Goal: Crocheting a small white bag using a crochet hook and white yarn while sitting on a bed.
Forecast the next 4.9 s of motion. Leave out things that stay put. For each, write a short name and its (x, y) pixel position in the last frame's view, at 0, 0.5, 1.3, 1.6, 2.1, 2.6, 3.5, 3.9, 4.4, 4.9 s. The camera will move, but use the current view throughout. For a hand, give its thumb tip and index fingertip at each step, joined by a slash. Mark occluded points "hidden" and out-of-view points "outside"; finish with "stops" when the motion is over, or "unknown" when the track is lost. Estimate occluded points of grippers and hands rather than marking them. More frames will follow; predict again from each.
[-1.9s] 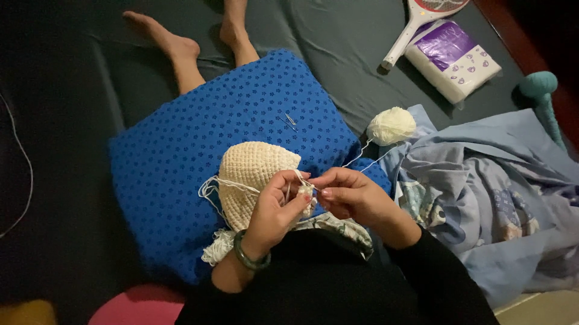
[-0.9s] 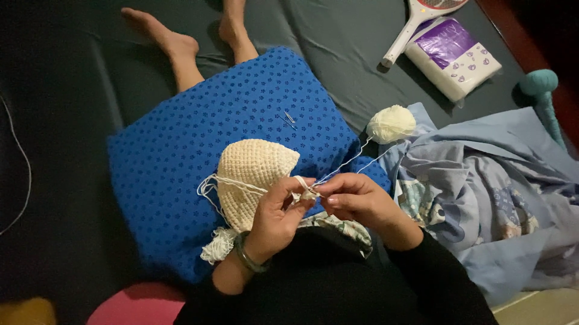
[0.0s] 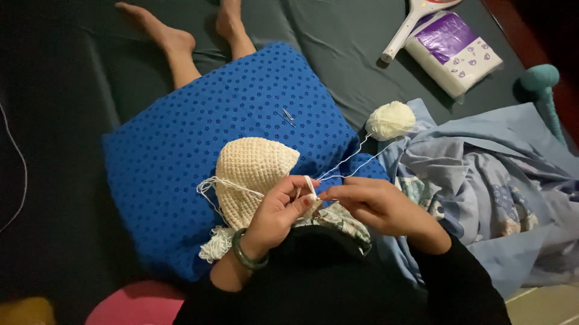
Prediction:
metal crochet hook: (323, 199) (326, 203) (323, 201) (323, 201) (322, 200) (318, 188) (327, 194) (335, 206) (332, 203) (327, 207)
small white crochet piece: (310, 204) (314, 205) (310, 200) (312, 201) (313, 200) (308, 193) (310, 199) (316, 206) stops
left hand: (313, 196)/(318, 181) (319, 202)/(322, 187) (313, 207)/(311, 181) (315, 207)/(317, 183) (313, 207)/(316, 185) (308, 194)/(302, 165) (311, 202)/(309, 175) (318, 210)/(319, 180) stops
right hand: (345, 201)/(324, 195) (353, 203)/(325, 198) (331, 205)/(315, 192) (329, 204)/(319, 193) (329, 204)/(321, 197) (322, 199)/(314, 181) (339, 195)/(335, 195) (343, 206)/(333, 205) (336, 209)/(332, 200) (327, 208)/(320, 197)

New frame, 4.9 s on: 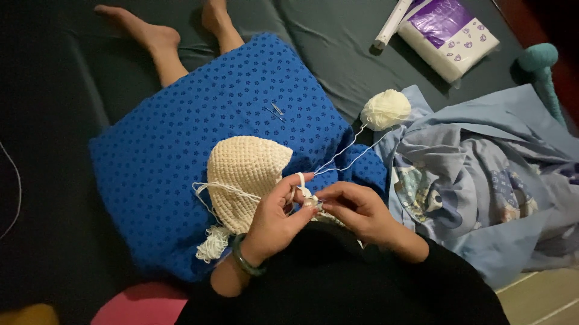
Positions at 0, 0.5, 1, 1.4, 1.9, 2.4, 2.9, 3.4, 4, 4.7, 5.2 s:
metal crochet hook: (321, 204) (320, 192) (322, 197) (323, 201) (325, 196) (324, 194) (326, 196) (329, 196) stops
left hand: (313, 210)/(310, 175) (317, 197)/(305, 172) (317, 202)/(287, 159) (318, 208)/(290, 158) (315, 207)/(300, 164) (314, 207)/(296, 162) (315, 213)/(297, 164) (307, 204)/(300, 169) (315, 203)/(307, 188) (317, 202)/(321, 194) (318, 203)/(323, 192)
right hand: (321, 205)/(314, 194) (329, 199)/(319, 188) (327, 200)/(320, 186) (327, 202)/(318, 193) (327, 198)/(325, 183) (337, 196)/(326, 192) (343, 197)/(331, 193) (340, 201)/(332, 193) stops

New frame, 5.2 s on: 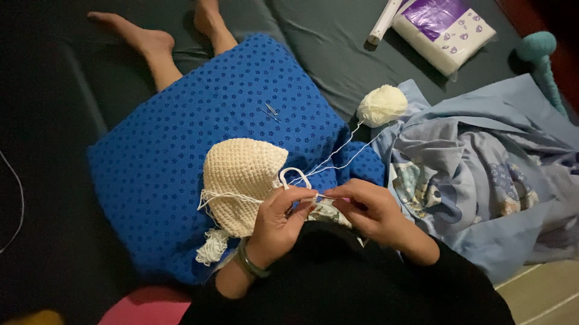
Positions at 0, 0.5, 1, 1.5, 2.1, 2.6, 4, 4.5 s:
metal crochet hook: (326, 196) (325, 196) (326, 197) (327, 197) (327, 196) (322, 192) (328, 179) (313, 201)
small white crochet piece: (309, 200) (309, 199) (309, 199) (310, 199) (311, 199) (306, 194) (298, 192) (294, 186)
left hand: (313, 203)/(317, 192) (314, 204)/(317, 190) (314, 205)/(316, 190) (315, 205)/(317, 189) (316, 204)/(318, 188) (311, 198)/(312, 185) (304, 194)/(303, 181) (293, 183)/(287, 171)
right hand: (333, 202)/(325, 194) (335, 200)/(326, 192) (336, 201)/(325, 192) (336, 202)/(327, 193) (337, 203)/(327, 186) (333, 199)/(312, 183) (346, 188)/(333, 179) (319, 213)/(308, 200)

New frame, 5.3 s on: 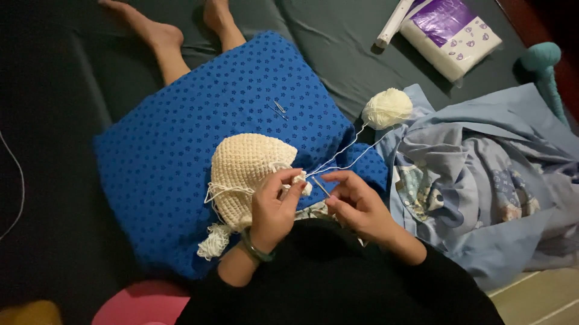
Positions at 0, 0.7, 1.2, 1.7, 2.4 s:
small white crochet piece: (302, 184) (305, 185) (307, 189) (308, 194) (311, 193)
left hand: (306, 182)/(302, 170) (306, 185)/(305, 169) (311, 190)/(312, 178) (312, 196)/(320, 183) (310, 199)/(304, 184)

